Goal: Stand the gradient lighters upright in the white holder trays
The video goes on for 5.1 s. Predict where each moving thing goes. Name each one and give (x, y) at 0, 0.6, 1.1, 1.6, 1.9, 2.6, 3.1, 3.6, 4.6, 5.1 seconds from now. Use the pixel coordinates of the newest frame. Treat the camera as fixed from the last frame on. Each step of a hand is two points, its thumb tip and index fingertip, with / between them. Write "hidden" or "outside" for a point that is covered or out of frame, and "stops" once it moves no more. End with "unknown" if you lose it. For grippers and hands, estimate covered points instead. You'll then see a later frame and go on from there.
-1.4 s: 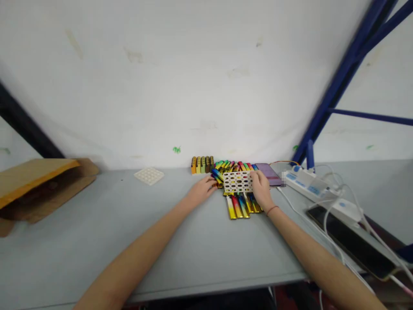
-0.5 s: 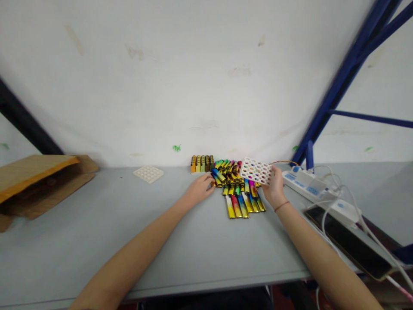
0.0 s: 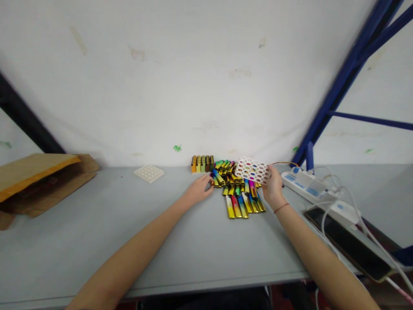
white perforated holder tray: (251, 170) (240, 170) (240, 173) (199, 182) (174, 188) (177, 169) stops
left hand: (212, 186)/(214, 185) (210, 187)/(211, 183) (207, 187)/(209, 184) (190, 179)/(194, 179) (149, 181)/(153, 176) (162, 177)/(164, 171) (190, 186)/(195, 179) (194, 193)/(199, 191) (193, 194)/(199, 191) (178, 182)/(183, 179)
right hand: (267, 166)/(264, 167) (255, 169)/(258, 169) (254, 169)/(257, 169) (216, 196)/(204, 197) (191, 194)/(183, 195) (170, 182)/(180, 174) (186, 227)/(185, 209) (187, 226)/(184, 209) (187, 226)/(184, 209) (201, 215)/(204, 210)

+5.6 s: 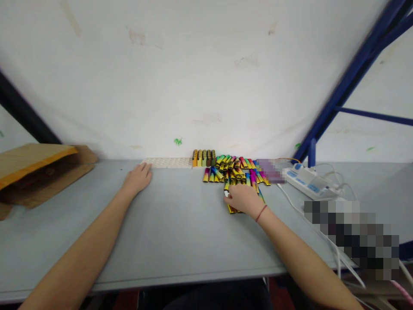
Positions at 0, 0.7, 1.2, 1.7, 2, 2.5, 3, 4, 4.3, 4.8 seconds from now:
white perforated holder tray: (155, 163) (163, 179) (197, 189) (192, 191) (197, 198) (204, 197) (209, 197) stops
silver-gold gradient lighter: (229, 201) (218, 182) (226, 180) (233, 178) (234, 180) (234, 179) (227, 178) (196, 184) stops
left hand: (150, 173)/(151, 165) (155, 191)/(156, 192) (186, 201)/(188, 201) (182, 203)/(187, 184) (185, 209)/(192, 185) (190, 212)/(194, 185) (196, 213)/(197, 188) stops
right hand: (227, 197)/(232, 198) (217, 185)/(212, 180) unknown

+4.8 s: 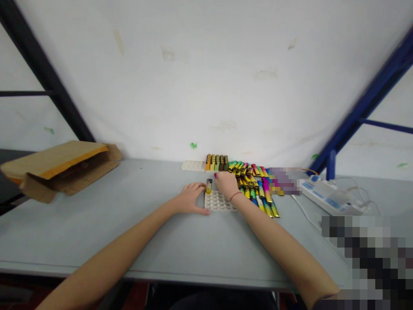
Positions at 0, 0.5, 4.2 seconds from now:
magenta-gold gradient lighter: (217, 177) (213, 180) (247, 188)
left hand: (209, 215)/(207, 192) (209, 215)/(208, 192) (234, 243)/(228, 240)
right hand: (219, 177)/(219, 179) (216, 182)/(215, 183) (249, 178)/(246, 191)

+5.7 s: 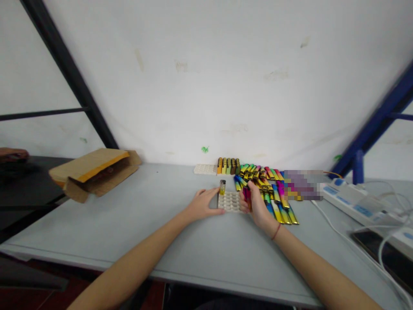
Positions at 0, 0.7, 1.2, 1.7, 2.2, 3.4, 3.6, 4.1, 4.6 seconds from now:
magenta-gold gradient lighter: (247, 195) (248, 197) (234, 202) (229, 197) (226, 192) (222, 188) stops
blue-gold gradient lighter: (243, 182) (243, 182) (243, 182) (243, 182) (243, 182) (243, 182) (243, 182) (244, 178) (257, 174)
left hand: (225, 212)/(223, 188) (223, 212)/(220, 185) (236, 200)/(237, 193) (231, 198)/(232, 193) (226, 191)/(227, 186) (223, 209)/(222, 188) (221, 208)/(220, 187) (223, 208)/(220, 185) (225, 210)/(225, 187)
right hand: (247, 181)/(244, 199) (248, 184)/(244, 199) (238, 189)/(237, 195) (236, 196)/(230, 193) (227, 197)/(225, 196) (242, 184)/(238, 182) (254, 180)/(252, 180) (251, 181)/(246, 178) (253, 174)/(254, 178)

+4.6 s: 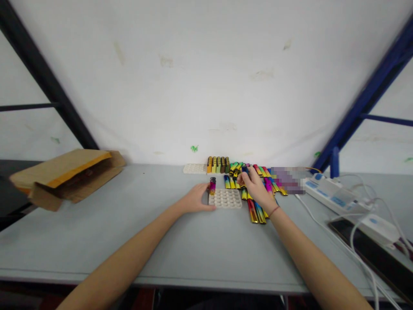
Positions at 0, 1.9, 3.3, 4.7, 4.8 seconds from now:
blue-gold gradient lighter: (245, 172) hidden (213, 189) stops
magenta-gold gradient lighter: (268, 188) (268, 188) (268, 188) (246, 179) (245, 178)

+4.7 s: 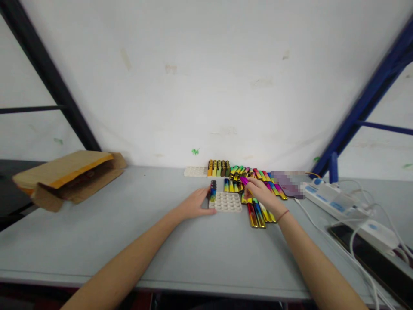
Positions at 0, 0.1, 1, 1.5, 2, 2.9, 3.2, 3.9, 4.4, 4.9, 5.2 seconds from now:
magenta-gold gradient lighter: (246, 183) (245, 182) (254, 183) (259, 184) (242, 188) (212, 196) stops
blue-gold gradient lighter: (226, 185) (226, 185) (226, 185) (226, 185) (226, 185) (226, 185) (226, 185) (224, 176) (249, 177) (247, 182) (249, 190)

